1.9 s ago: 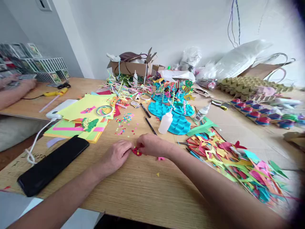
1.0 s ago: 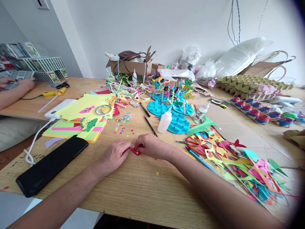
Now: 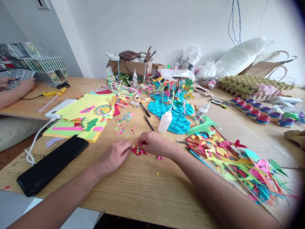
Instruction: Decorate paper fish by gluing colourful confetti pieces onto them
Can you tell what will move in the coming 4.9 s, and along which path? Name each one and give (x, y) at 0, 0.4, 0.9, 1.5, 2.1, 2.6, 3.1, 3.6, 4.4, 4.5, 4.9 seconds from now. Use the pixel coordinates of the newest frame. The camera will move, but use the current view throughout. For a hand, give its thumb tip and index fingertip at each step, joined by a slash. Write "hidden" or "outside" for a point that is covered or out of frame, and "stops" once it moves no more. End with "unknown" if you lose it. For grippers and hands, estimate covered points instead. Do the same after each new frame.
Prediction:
left hand: (130, 148)/(133, 151) (129, 148)/(133, 151) (129, 148)/(133, 151) (129, 148)/(133, 151) (129, 148)/(133, 151) (130, 148)/(133, 151) (129, 148)/(134, 150) (129, 148)/(132, 151) (128, 148)/(133, 150) (128, 145)/(133, 146) (123, 147)/(134, 146)
right hand: (143, 146)/(139, 149) (142, 149)/(139, 151) (141, 149)/(139, 151) (143, 147)/(139, 150) (141, 147)/(137, 150) (142, 148)/(138, 150) (143, 146)/(140, 149) (141, 149)/(138, 151) (141, 143)/(137, 145) (142, 138)/(138, 140) (156, 152)/(152, 156)

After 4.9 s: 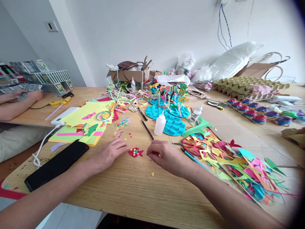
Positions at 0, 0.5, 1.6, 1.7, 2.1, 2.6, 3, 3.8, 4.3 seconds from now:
left hand: (122, 150)/(132, 149) (116, 147)/(126, 147) (116, 146)/(126, 145) (114, 143)/(123, 142) (124, 150)/(127, 146) (127, 149)/(132, 144) (128, 151)/(130, 142) (128, 147)/(131, 144) (128, 148)/(130, 146)
right hand: (151, 154)/(148, 158) (154, 155)/(150, 160) (160, 146)/(157, 149) (160, 145)/(157, 148) (158, 149)/(155, 150) (147, 152)/(143, 149) (146, 150)/(144, 151) stops

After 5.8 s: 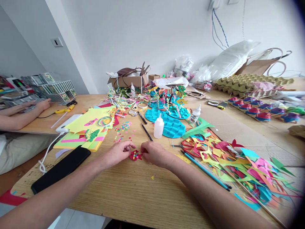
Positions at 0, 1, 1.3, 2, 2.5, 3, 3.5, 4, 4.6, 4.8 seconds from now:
red paper fish with confetti dots: (135, 155) (134, 144) (135, 144) (136, 145) (137, 146) stops
left hand: (132, 153)/(136, 150) (129, 143)/(133, 136) (131, 143)/(134, 137) (135, 143)/(132, 147) (135, 145)/(132, 148) stops
right hand: (145, 155)/(142, 155) (138, 149)/(137, 147) (138, 148)/(137, 148) (138, 149)/(137, 148) (139, 147)/(140, 145) (140, 148)/(139, 146) (139, 149)/(139, 148) stops

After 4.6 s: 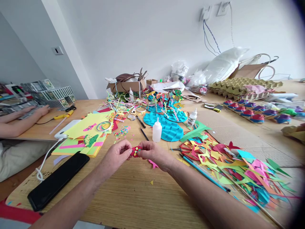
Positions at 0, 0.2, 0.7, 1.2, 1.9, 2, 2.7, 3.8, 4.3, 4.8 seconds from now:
red paper fish with confetti dots: (136, 151) (136, 152) (135, 152) (136, 153) (136, 154) (136, 154) (127, 152) (86, 123) (92, 122) (96, 121)
left hand: (133, 150)/(132, 153) (134, 150)/(131, 154) (134, 150)/(131, 154) (135, 151)/(132, 155) (136, 152)/(134, 156) (136, 152)/(134, 156) (126, 150)/(123, 152) (85, 120)/(85, 121) unknown
right hand: (137, 154)/(138, 154) (137, 154)/(138, 154) (137, 154)/(138, 155) (136, 154)/(138, 155) (137, 155)/(137, 156) (136, 156)/(137, 156) (139, 153)/(138, 155) (138, 154)/(137, 160) stops

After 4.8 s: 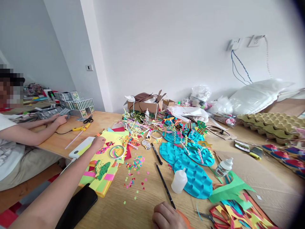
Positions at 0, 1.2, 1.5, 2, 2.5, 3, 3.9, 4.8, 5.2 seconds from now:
left hand: (108, 139)/(107, 137) (143, 213)/(150, 211) outside outside outside outside (171, 227)/outside (165, 213)/(166, 220) (163, 212)/(167, 220)
right hand: (157, 214)/(154, 222) outside outside outside outside outside outside (169, 215)/(166, 216) (170, 217)/(167, 224)

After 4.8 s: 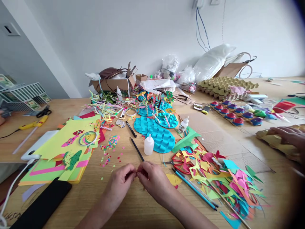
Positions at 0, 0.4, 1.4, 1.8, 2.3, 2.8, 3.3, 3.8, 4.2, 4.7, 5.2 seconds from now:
left hand: (136, 173)/(137, 178) (135, 174)/(139, 177) (136, 171)/(138, 174) (136, 171)/(138, 174) (134, 169)/(136, 170) (132, 170)/(130, 176) (110, 142)/(108, 145) (107, 143)/(108, 146) (108, 156)/(113, 158) (112, 173)/(119, 174) (81, 143)/(87, 141)
right hand: (140, 173)/(138, 175) (141, 175)/(139, 180) (140, 172)/(139, 174) (140, 173)/(138, 175) (141, 173)/(141, 177) (140, 175)/(140, 178) (141, 178)/(138, 183) (141, 179)/(138, 184) (136, 186)/(137, 193) (136, 187)/(140, 194) (137, 184)/(140, 191)

